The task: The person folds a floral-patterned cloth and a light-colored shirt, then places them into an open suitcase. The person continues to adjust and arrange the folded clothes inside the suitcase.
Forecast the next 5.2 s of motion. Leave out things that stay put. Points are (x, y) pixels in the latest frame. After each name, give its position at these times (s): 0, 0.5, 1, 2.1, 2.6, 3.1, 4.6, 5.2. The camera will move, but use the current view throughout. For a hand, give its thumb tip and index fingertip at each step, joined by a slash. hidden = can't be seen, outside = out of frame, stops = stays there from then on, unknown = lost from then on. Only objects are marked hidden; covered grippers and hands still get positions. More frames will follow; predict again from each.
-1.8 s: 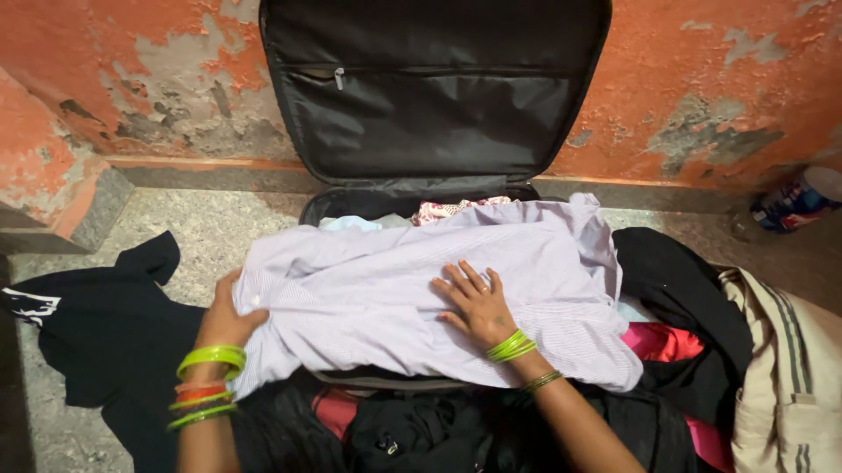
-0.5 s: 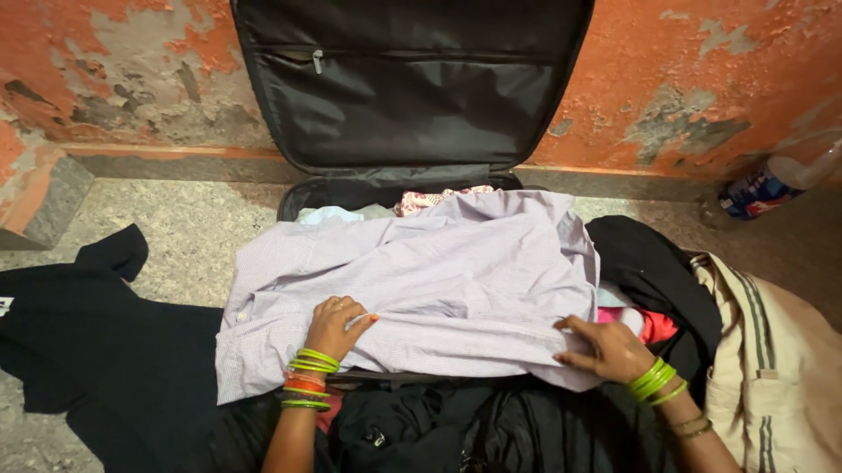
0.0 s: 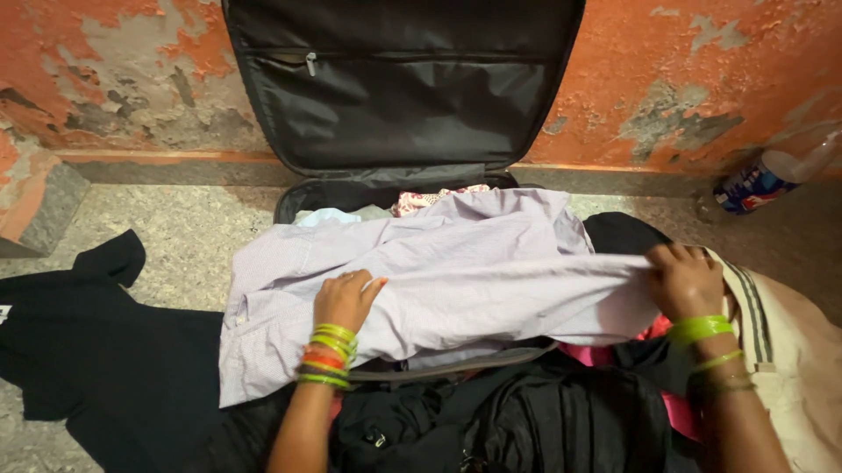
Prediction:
left hand: (383, 285)/(366, 290) (401, 315)/(395, 286) (397, 312)/(391, 278) (405, 324)/(398, 291) (405, 328)/(395, 291) (403, 329)/(393, 291) (331, 256)/(312, 245) (289, 164)/(284, 174)
right hand: (650, 274)/(654, 262) (555, 380)/(535, 320) (582, 317)/(576, 280) (463, 338)/(458, 294) (479, 352)/(470, 295) (412, 333)/(410, 282) stops

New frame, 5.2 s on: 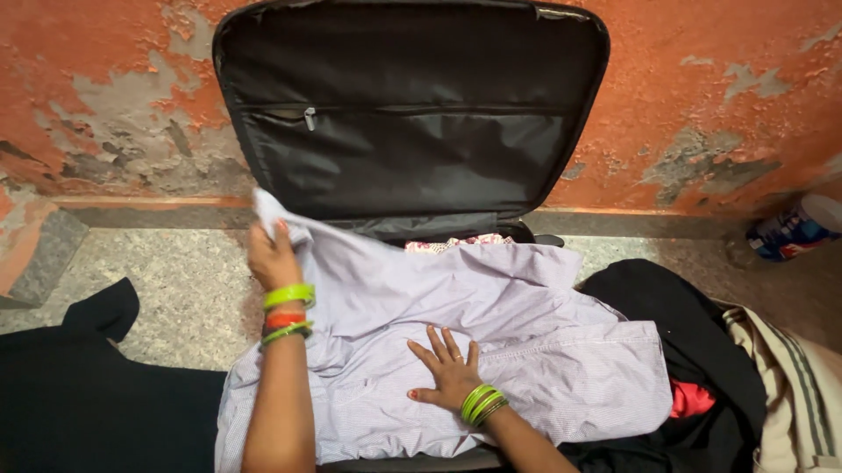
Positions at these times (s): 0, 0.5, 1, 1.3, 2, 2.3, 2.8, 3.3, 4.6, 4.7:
light lavender shirt: (437, 344) (439, 350) (441, 359) (437, 355) (434, 359) (434, 363) (434, 367) (439, 363) (453, 366) (444, 364)
left hand: (281, 220)/(277, 230) (312, 311)/(317, 300) (317, 330)/(311, 315) (370, 337)/(353, 302) (325, 313)/(322, 308) (319, 315)/(316, 310) (319, 313)/(317, 309) (325, 321)/(323, 315) (354, 313)/(361, 308) (336, 304)/(342, 299)
right hand: (409, 398)/(412, 344) (408, 401)/(411, 345) (408, 402)/(410, 347) (408, 401)/(410, 345) (430, 349)/(435, 318) (483, 296)/(487, 253) (580, 262)/(574, 258) (663, 271)/(658, 271) (578, 272)/(582, 280) (586, 269)/(595, 279)

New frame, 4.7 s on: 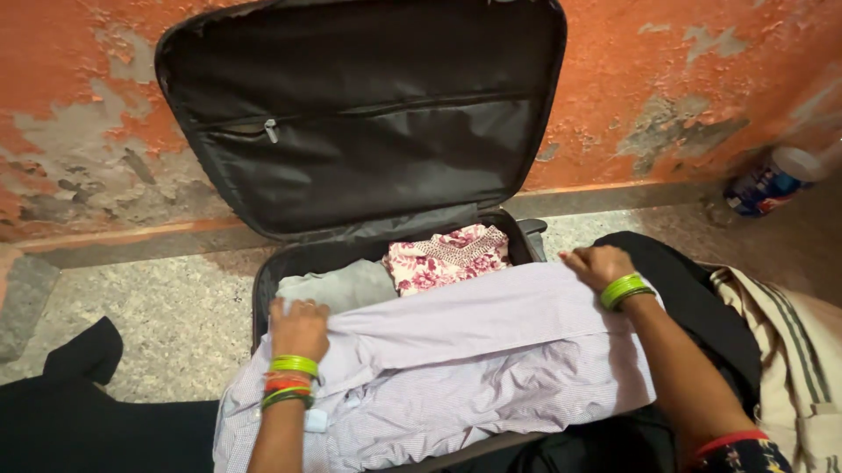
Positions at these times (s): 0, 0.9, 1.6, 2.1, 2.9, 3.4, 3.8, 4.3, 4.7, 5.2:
light lavender shirt: (434, 368) (427, 367) (419, 374) (421, 375) (423, 383) (425, 377) (425, 385) (426, 381) (425, 391) (428, 393)
left hand: (317, 320)/(323, 315) (355, 370)/(357, 338) (325, 361)/(332, 346) (361, 392)/(358, 380) (306, 362)/(303, 352) (312, 349)/(312, 345) (292, 351)/(296, 329) (326, 346)/(330, 347) (302, 338)/(315, 330) (299, 340)/(314, 330)
right hand: (564, 256)/(575, 264) (557, 334)/(556, 283) (559, 285)/(547, 269) (633, 355)/(626, 334) (412, 388)/(414, 341) (409, 387)/(412, 341) (411, 389)/(414, 340) (414, 386)/(413, 340) (383, 416)/(384, 348) (434, 344)/(422, 320)

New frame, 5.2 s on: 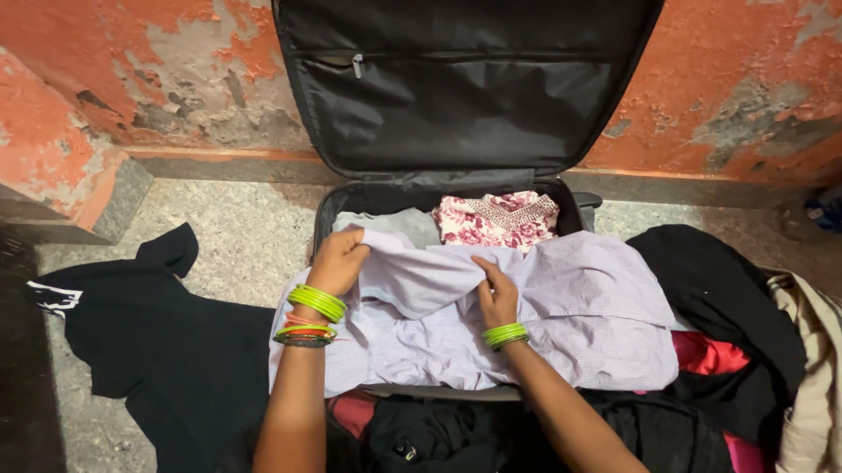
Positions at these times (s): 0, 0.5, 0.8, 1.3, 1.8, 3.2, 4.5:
light lavender shirt: (471, 318) (472, 313) (470, 313) (473, 318) (468, 313) (458, 310) (449, 298)
left hand: (365, 248)/(379, 244) (311, 290)/(321, 281) (293, 365)/(306, 349) (305, 331)/(299, 325) (360, 259)/(335, 254) (345, 264)/(337, 258) (394, 321)/(392, 284)
right hand: (481, 279)/(474, 256) (455, 312)/(438, 296) (418, 368)/(403, 321) (419, 370)/(414, 365) (408, 372)/(413, 362) (430, 351)/(433, 304) (430, 342)/(433, 298)

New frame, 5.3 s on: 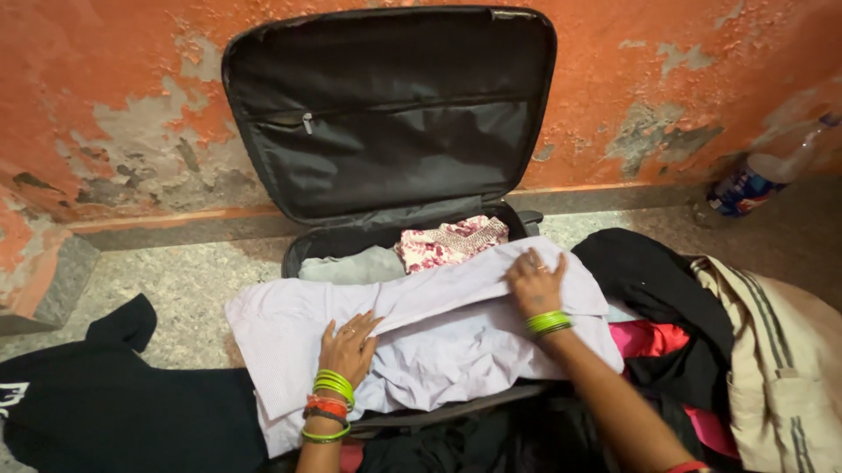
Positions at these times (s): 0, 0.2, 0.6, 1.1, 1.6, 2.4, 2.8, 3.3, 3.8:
light lavender shirt: (418, 335) (420, 330) (416, 332) (416, 332) (427, 330) (416, 329) (422, 330) (394, 337) (386, 343)
left hand: (373, 338)/(379, 317) (378, 343)/(386, 323) (392, 350)/(375, 356) (417, 357)/(405, 351) (445, 392)/(438, 385) (431, 366)/(431, 344) (404, 336)/(403, 331) (408, 340)/(404, 331) (410, 343)/(407, 338)
right hand: (513, 276)/(514, 271) (594, 271)/(589, 267) (588, 311)/(593, 293) (572, 334)/(598, 307) (635, 308)/(634, 312) (585, 294)/(573, 303) (597, 270)/(600, 253) (492, 285)/(493, 265) (453, 383)/(440, 331)

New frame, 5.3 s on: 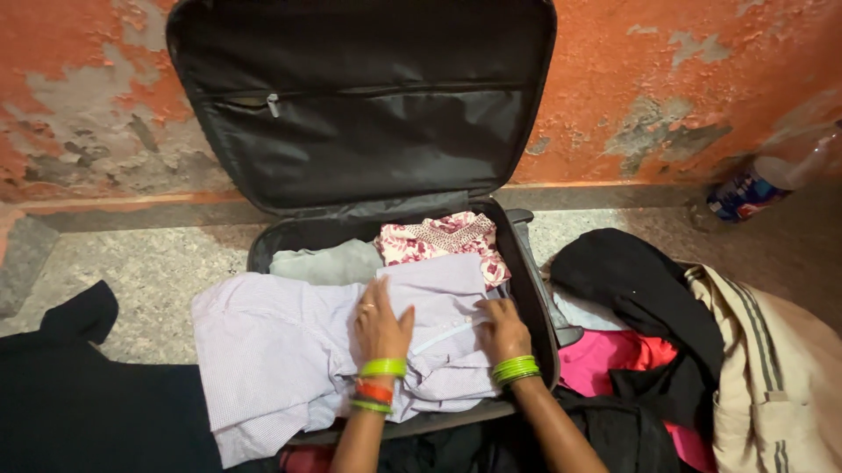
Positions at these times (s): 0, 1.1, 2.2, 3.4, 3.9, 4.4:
left hand: (409, 312)/(384, 282) (454, 363)/(440, 337) (462, 342)/(466, 332) (416, 329)/(413, 319) (459, 366)/(445, 364) (458, 358)/(446, 355)
right hand: (485, 323)/(479, 304) (487, 316)/(485, 300) (483, 301)/(481, 287) (495, 367)/(491, 317) (517, 336)/(502, 326) (492, 294)/(491, 292)

